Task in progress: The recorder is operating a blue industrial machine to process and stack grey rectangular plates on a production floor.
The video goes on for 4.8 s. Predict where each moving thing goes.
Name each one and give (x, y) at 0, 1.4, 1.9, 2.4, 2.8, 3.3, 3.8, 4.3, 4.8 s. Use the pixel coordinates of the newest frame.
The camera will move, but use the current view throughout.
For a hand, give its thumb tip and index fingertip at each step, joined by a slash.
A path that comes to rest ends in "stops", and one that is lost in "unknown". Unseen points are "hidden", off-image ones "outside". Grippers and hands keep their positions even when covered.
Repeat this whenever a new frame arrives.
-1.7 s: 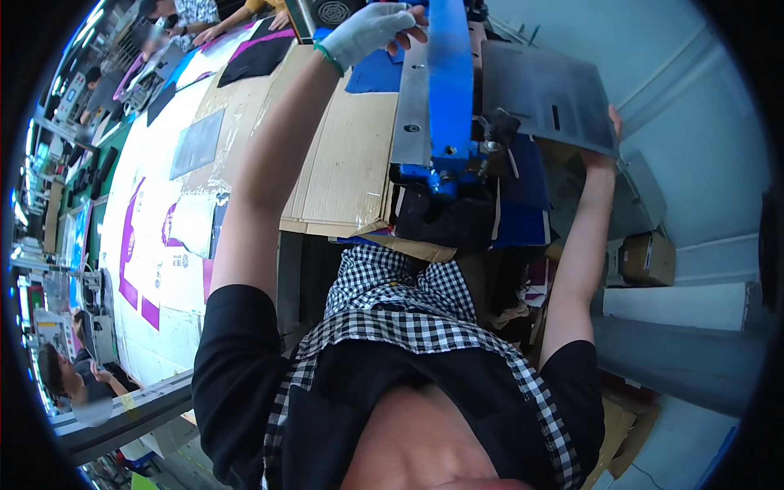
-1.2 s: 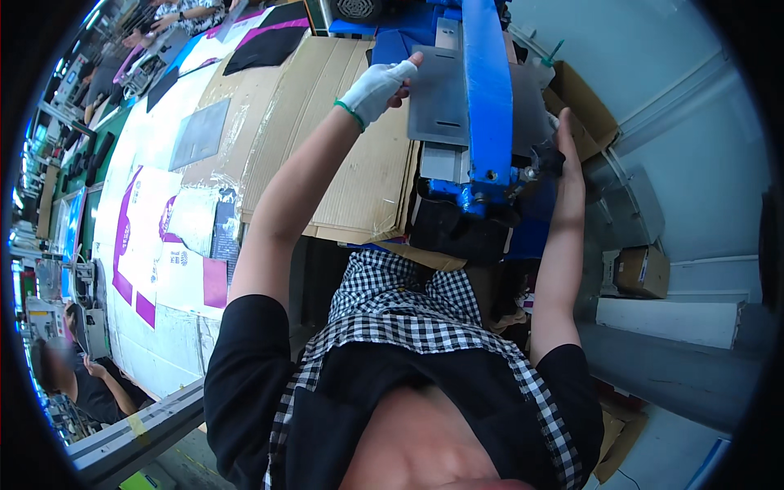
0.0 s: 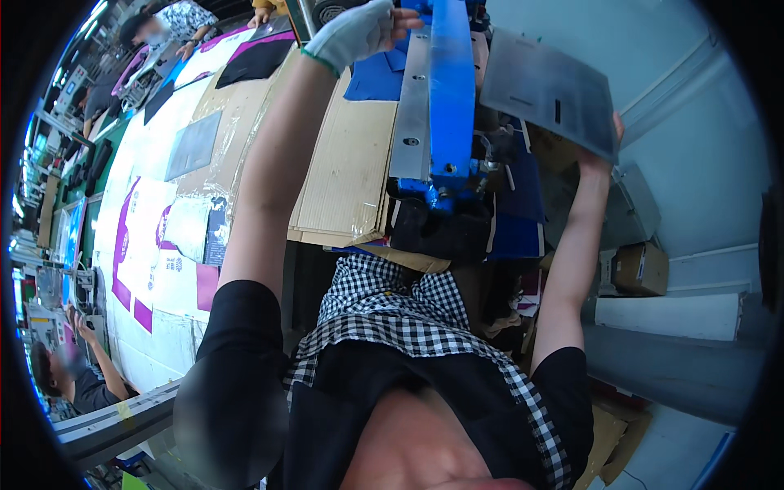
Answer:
grey slotted rectangular plate: (551, 93) (122, 184) (122, 300) stops
dark grey slotted plate with strips: hidden hidden hidden (200, 128) (200, 128) (203, 236) (214, 232) (202, 154) (460, 34)
left hand: (398, 2)/(414, 18) (70, 194)/(71, 198) (255, 125)/(256, 125) (322, 136)/(341, 125) (219, 163)/(213, 156) (172, 227)/(168, 234) (184, 246)/(185, 253) (171, 170)/(178, 168) outside
right hand: (608, 110)/(594, 95) (480, 96)/(484, 70) (503, 93)/(501, 77) (493, 88)/(473, 93) (518, 85)/(494, 107) (535, 85)/(513, 93) (502, 86)/(485, 80) (528, 49)/(495, 43) (697, 127)/(659, 72)

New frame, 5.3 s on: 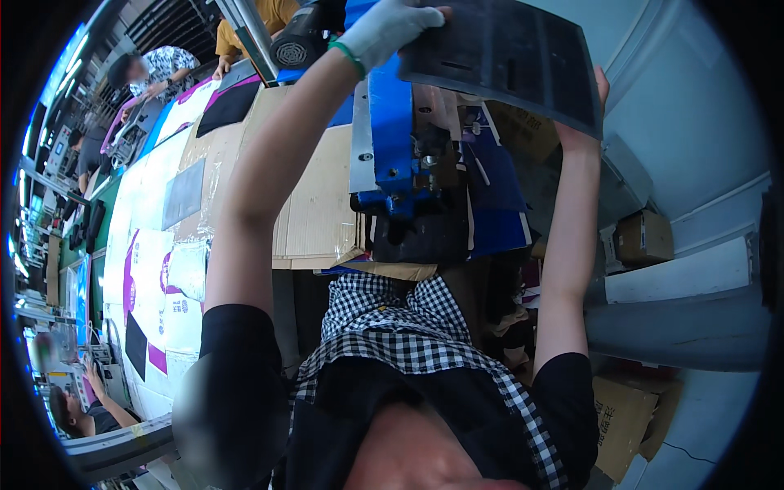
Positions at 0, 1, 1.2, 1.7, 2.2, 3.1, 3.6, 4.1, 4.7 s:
dark grey slotted plate with strips: (505, 59) (419, 106) (382, 108) (297, 65) (504, 68) (365, 104) (87, 168) (146, 160) (146, 160)
left hand: (442, 11)/(438, 19) (332, 91)/(339, 98) (313, 89)/(323, 94) (241, 59)/(251, 59) (347, 20)/(365, 31) (305, 85)/(320, 93) (87, 171)/(86, 181) (251, 138)/(253, 140) (322, 215)/(332, 204)
right hand: (599, 77)/(577, 59) (502, 94)/(476, 102) (512, 96)/(498, 103) (508, 75)/(491, 76) (583, 85)/(560, 70) (466, 73)/(449, 54) (402, 119)/(403, 78) (398, 116)/(405, 85) (390, 94)/(397, 94)

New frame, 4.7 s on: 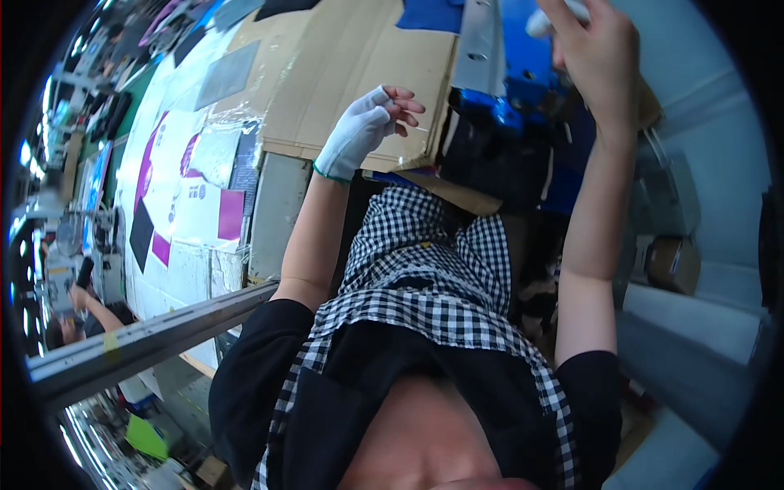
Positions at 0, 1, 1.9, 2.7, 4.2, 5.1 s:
grey slotted rectangular plate: (238, 10) (238, 10) (238, 10) (238, 10) (309, 81) (629, 56)
left hand: (401, 109)/(416, 100) (468, 147)/(484, 144) (451, 114)/(459, 99) (436, 153)/(445, 150) (269, 53)/(270, 41) outside
right hand: (540, 1)/(542, 6) outside/(545, 1) outside/(541, 10) (436, 27)/(444, 23) outside (688, 98)/(671, 75)

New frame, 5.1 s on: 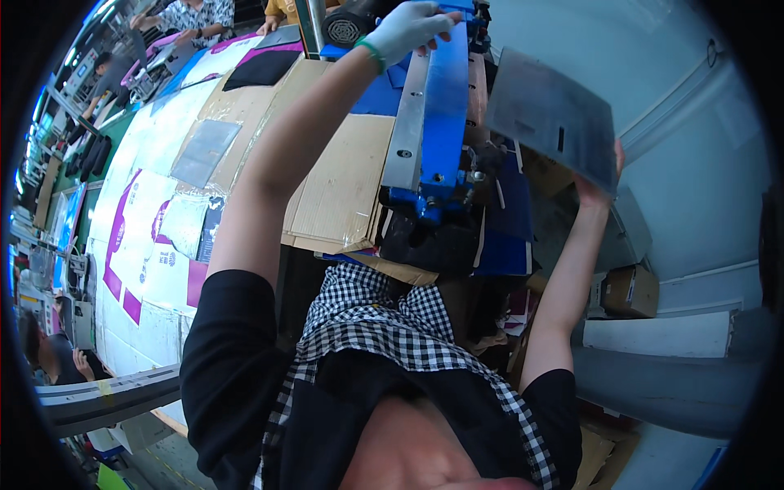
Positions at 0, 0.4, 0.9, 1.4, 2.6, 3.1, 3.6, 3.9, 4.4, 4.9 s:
grey slotted rectangular plate: (554, 119) (494, 137) (391, 104) (441, 45) (410, 101) (170, 86) (116, 274) stops
grey slotted rectangular plate: hidden hidden hidden hidden hidden hidden hidden (249, 113) (249, 113) (275, 150)
left hand: (458, 29)/(457, 32) (395, 61)/(401, 78) (358, 73)/(363, 86) (379, 2)/(389, 14) (365, 64)/(374, 82) (142, 101)/(146, 102) (199, 147)/(193, 156) (341, 155)/(347, 163) (254, 141)/(248, 142) (238, 137)/(242, 140)
right hand: (615, 145)/(597, 127) (554, 137)/(524, 128) (535, 118)/(513, 120) (560, 96)/(532, 84) (555, 115)/(515, 106) (471, 119)/(462, 92) (486, 122)/(489, 96) (498, 117)/(493, 99) (510, 120)/(482, 117) (527, 100)/(506, 82)

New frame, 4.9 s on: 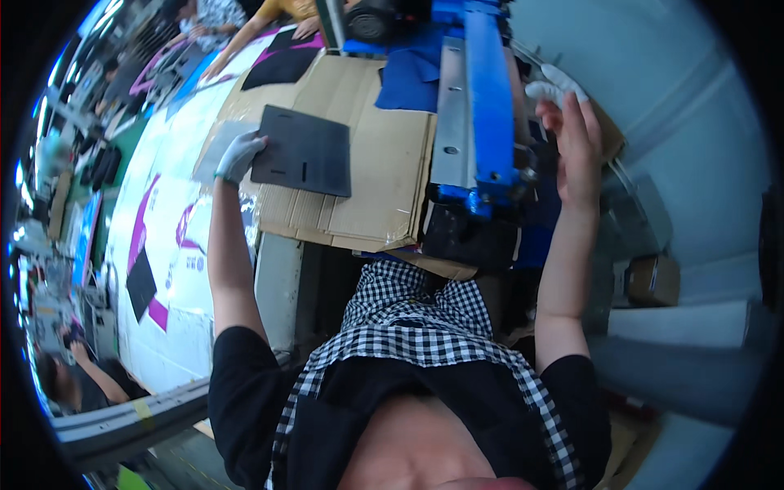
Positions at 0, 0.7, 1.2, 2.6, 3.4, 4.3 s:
grey slotted rectangular plate: (303, 151) (584, 96) (540, 125) (578, 82) (470, 107) hidden
left hand: (262, 139)/(266, 142) (511, 28)/(514, 38) (416, 44)/(421, 56) (500, 3)/(508, 23) (421, 66)/(421, 85) (141, 91)/(135, 105)
right hand: (571, 99)/(545, 79) (655, 132)/(640, 110) (592, 134)/(578, 124) (651, 107)/(629, 86) (577, 117)/(532, 109) (521, 124)/(530, 88)

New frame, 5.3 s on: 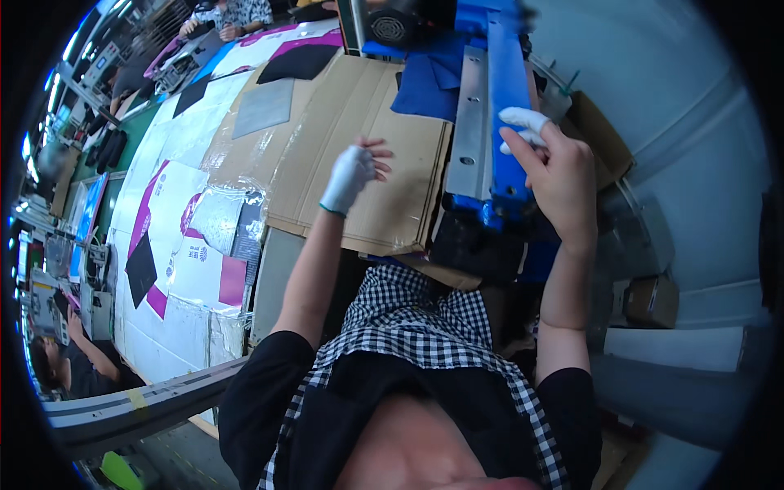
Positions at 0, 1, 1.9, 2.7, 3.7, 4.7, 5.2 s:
left hand: (360, 138)/(380, 142) (405, 195)/(410, 197) (417, 154)/(418, 155) (418, 189)/(423, 193) (413, 179)/(422, 184) stops
right hand: (509, 140)/(520, 134) (413, 179)/(436, 153) (360, 155)/(387, 115) (504, 150)/(512, 122) (534, 129)/(529, 114) (534, 123)/(528, 114) (532, 122)/(526, 115)

